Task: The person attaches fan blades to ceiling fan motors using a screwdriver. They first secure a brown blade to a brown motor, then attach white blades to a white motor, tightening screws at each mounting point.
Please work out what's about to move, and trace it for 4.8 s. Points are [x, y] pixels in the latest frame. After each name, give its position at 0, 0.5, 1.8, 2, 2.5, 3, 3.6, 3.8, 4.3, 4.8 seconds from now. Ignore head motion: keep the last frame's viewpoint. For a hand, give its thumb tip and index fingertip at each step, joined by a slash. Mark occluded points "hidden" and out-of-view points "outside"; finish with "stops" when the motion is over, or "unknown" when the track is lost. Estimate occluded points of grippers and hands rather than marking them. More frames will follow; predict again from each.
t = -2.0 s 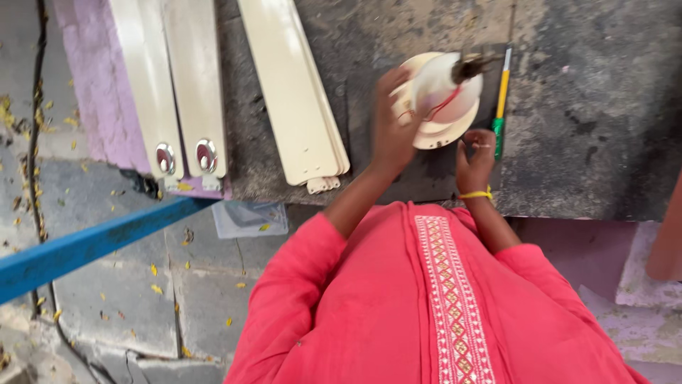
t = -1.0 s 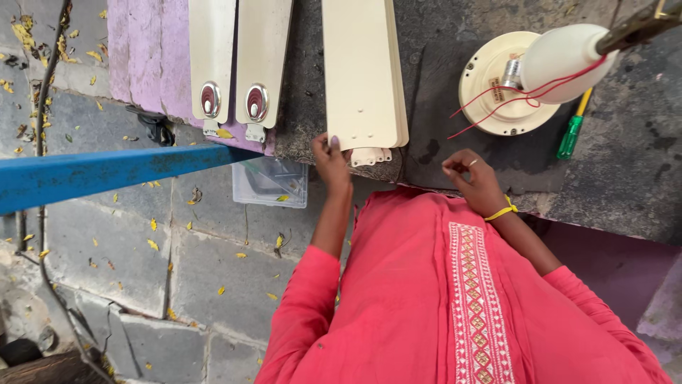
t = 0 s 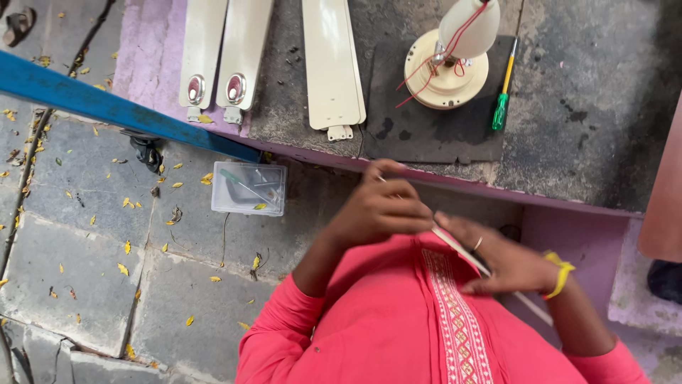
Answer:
plain cream fan blade: [469, 259] [428, 231] [324, 146] [331, 149] [391, 160] [443, 162] [445, 166] stops
left hand: [418, 222]/[425, 226] [396, 198]/[398, 191] [293, 108]/[292, 105] [314, 119]/[314, 118] [375, 133]/[375, 128] [386, 134]/[384, 130] stops
right hand: [462, 291]/[444, 218] [441, 253]/[411, 210] [329, 173]/[348, 154] [334, 177]/[350, 151] [384, 186]/[393, 156] [429, 191]/[437, 160] stops

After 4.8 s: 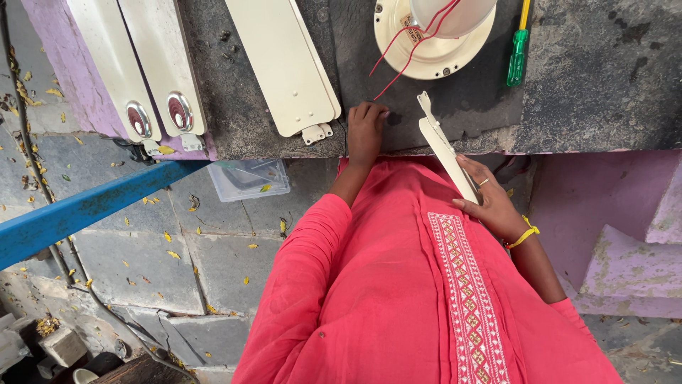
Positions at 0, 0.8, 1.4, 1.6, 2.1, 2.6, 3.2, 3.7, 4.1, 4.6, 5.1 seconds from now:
plain cream fan blade: [473, 201] [473, 200] [471, 200] [472, 200] [472, 200] [471, 201] [502, 195] [479, 189] [467, 195] [466, 200] [471, 202]
left hand: [386, 114]/[385, 109] [381, 112]/[381, 109] [379, 117]/[382, 109] [381, 119]/[381, 110] [384, 118]/[383, 110] [387, 119]/[384, 108] [389, 114]/[386, 111] [408, 105]/[406, 99] [418, 106]/[420, 97] [431, 95]/[430, 90] [428, 98]/[427, 92]
right hand: [452, 204]/[458, 158] [451, 200]/[458, 155] [450, 200]/[457, 155] [450, 200]/[457, 156] [450, 200]/[458, 156] [450, 200]/[458, 156] [452, 190]/[472, 148] [433, 179]/[459, 144] [426, 185]/[451, 152] [423, 190]/[449, 156] [421, 188]/[446, 155]

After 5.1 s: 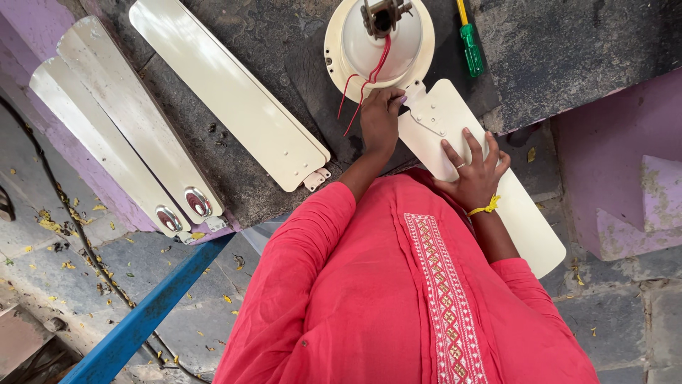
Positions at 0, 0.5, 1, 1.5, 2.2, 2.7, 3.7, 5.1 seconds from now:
plain cream fan blade: [485, 178] [487, 177] [485, 173] [482, 170] [479, 168] [469, 161] [468, 159] [453, 169]
green and yellow screwdriver: [466, 23] [466, 23] [466, 23] [466, 23] [466, 23] [466, 23] [527, 62] [426, 144]
right hand: [432, 180]/[442, 142] [431, 179]/[442, 142] [431, 178]/[442, 141] [428, 176]/[442, 139] [429, 178]/[441, 141] [426, 169]/[439, 137] [537, 86]/[548, 76] [445, 157]/[451, 148]

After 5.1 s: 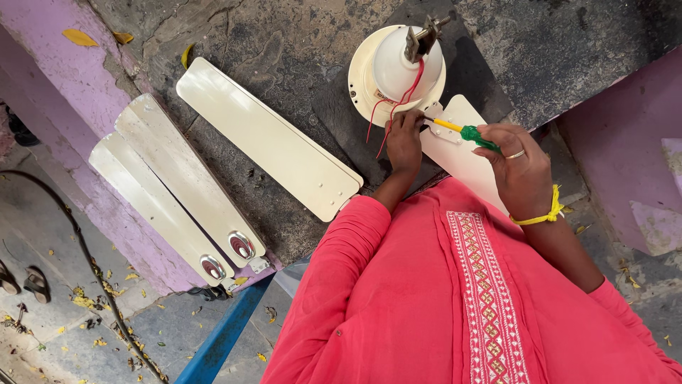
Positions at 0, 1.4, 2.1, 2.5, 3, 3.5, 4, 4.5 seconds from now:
left hand: [420, 121]/[420, 113] [420, 120]/[417, 111] [422, 120]/[418, 111] [422, 119]/[418, 109] [423, 116]/[419, 106] [429, 119]/[421, 104] [433, 124]/[435, 112] [438, 118]/[440, 102]
right hand: [480, 145]/[485, 132] [468, 147]/[478, 134] [467, 146]/[493, 135] [476, 140]/[498, 134] [467, 143]/[492, 135] [465, 143]/[487, 135] [468, 140]/[469, 125] [464, 131]/[477, 114]

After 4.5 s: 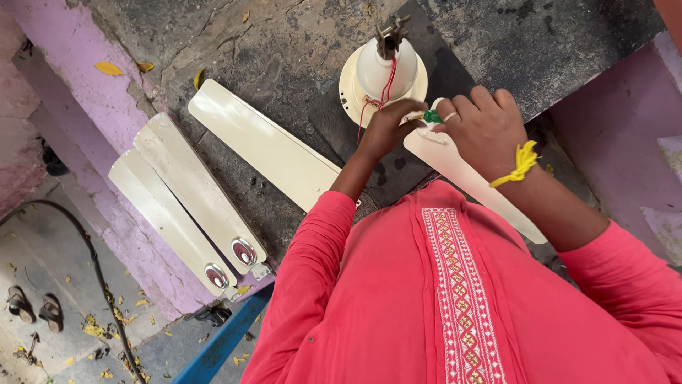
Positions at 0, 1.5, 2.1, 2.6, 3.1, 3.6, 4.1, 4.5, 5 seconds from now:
cream ceiling fan motor with red wires: [384, 82] [384, 82] [384, 82] [384, 82] [384, 82] [384, 82] [391, 79] [398, 85] [397, 86]
plain cream fan blade: [476, 174] [487, 177] [485, 180] [492, 185] [488, 188] [492, 184] [485, 190] stops
green and yellow screwdriver: [428, 116] [434, 111] [423, 116] [429, 117] [432, 123] [434, 127] [436, 131] [440, 143] [437, 143]
left hand: [422, 125]/[421, 109] [420, 117]/[421, 105] [422, 124]/[419, 112] [425, 126]/[424, 113] [414, 130]/[419, 117] [415, 129]/[419, 117] [401, 132]/[384, 100] [403, 130]/[388, 108] [402, 131]/[387, 109]
right hand: [436, 128]/[446, 111] [439, 119]/[433, 107] [436, 125]/[439, 112] [442, 125]/[440, 112] [441, 132]/[439, 128] [439, 136]/[437, 130] [464, 134]/[460, 131] [453, 152]/[462, 150] [456, 170]/[451, 150]

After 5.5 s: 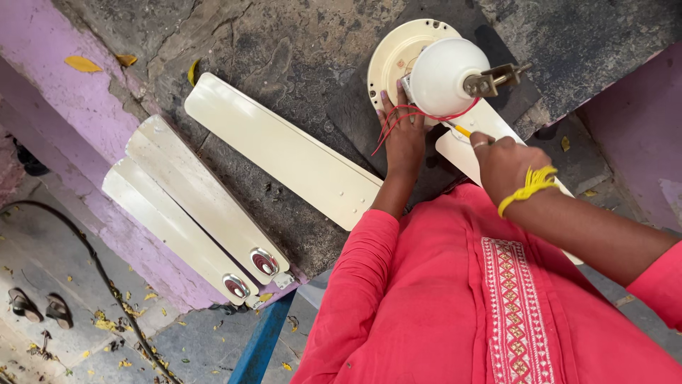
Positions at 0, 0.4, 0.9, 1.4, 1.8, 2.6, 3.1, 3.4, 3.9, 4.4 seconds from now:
green and yellow screwdriver: [469, 134] [487, 133] [495, 127] [463, 192] [434, 204] [337, 250] [337, 231] [348, 229] [409, 222] [467, 192]
small metal screw: hidden hidden hidden hidden hidden hidden [342, 250] [350, 259] [375, 252] [432, 216]
left hand: [429, 123]/[415, 100] [428, 124]/[415, 102] [426, 130]/[414, 100] [359, 190]/[355, 185] [290, 220]/[286, 220] [272, 211]/[264, 209] [337, 243]/[336, 235] [345, 259]/[348, 250] [368, 250]/[372, 249] [422, 213]/[426, 220]
right hand: [492, 152]/[489, 142] [489, 139]/[510, 127] [502, 134]/[516, 119] [483, 210]/[494, 196] [451, 225]/[464, 208] [365, 264]/[362, 246] [345, 262]/[347, 244] [351, 264]/[359, 248] [379, 258]/[397, 246] [435, 222]/[455, 210]

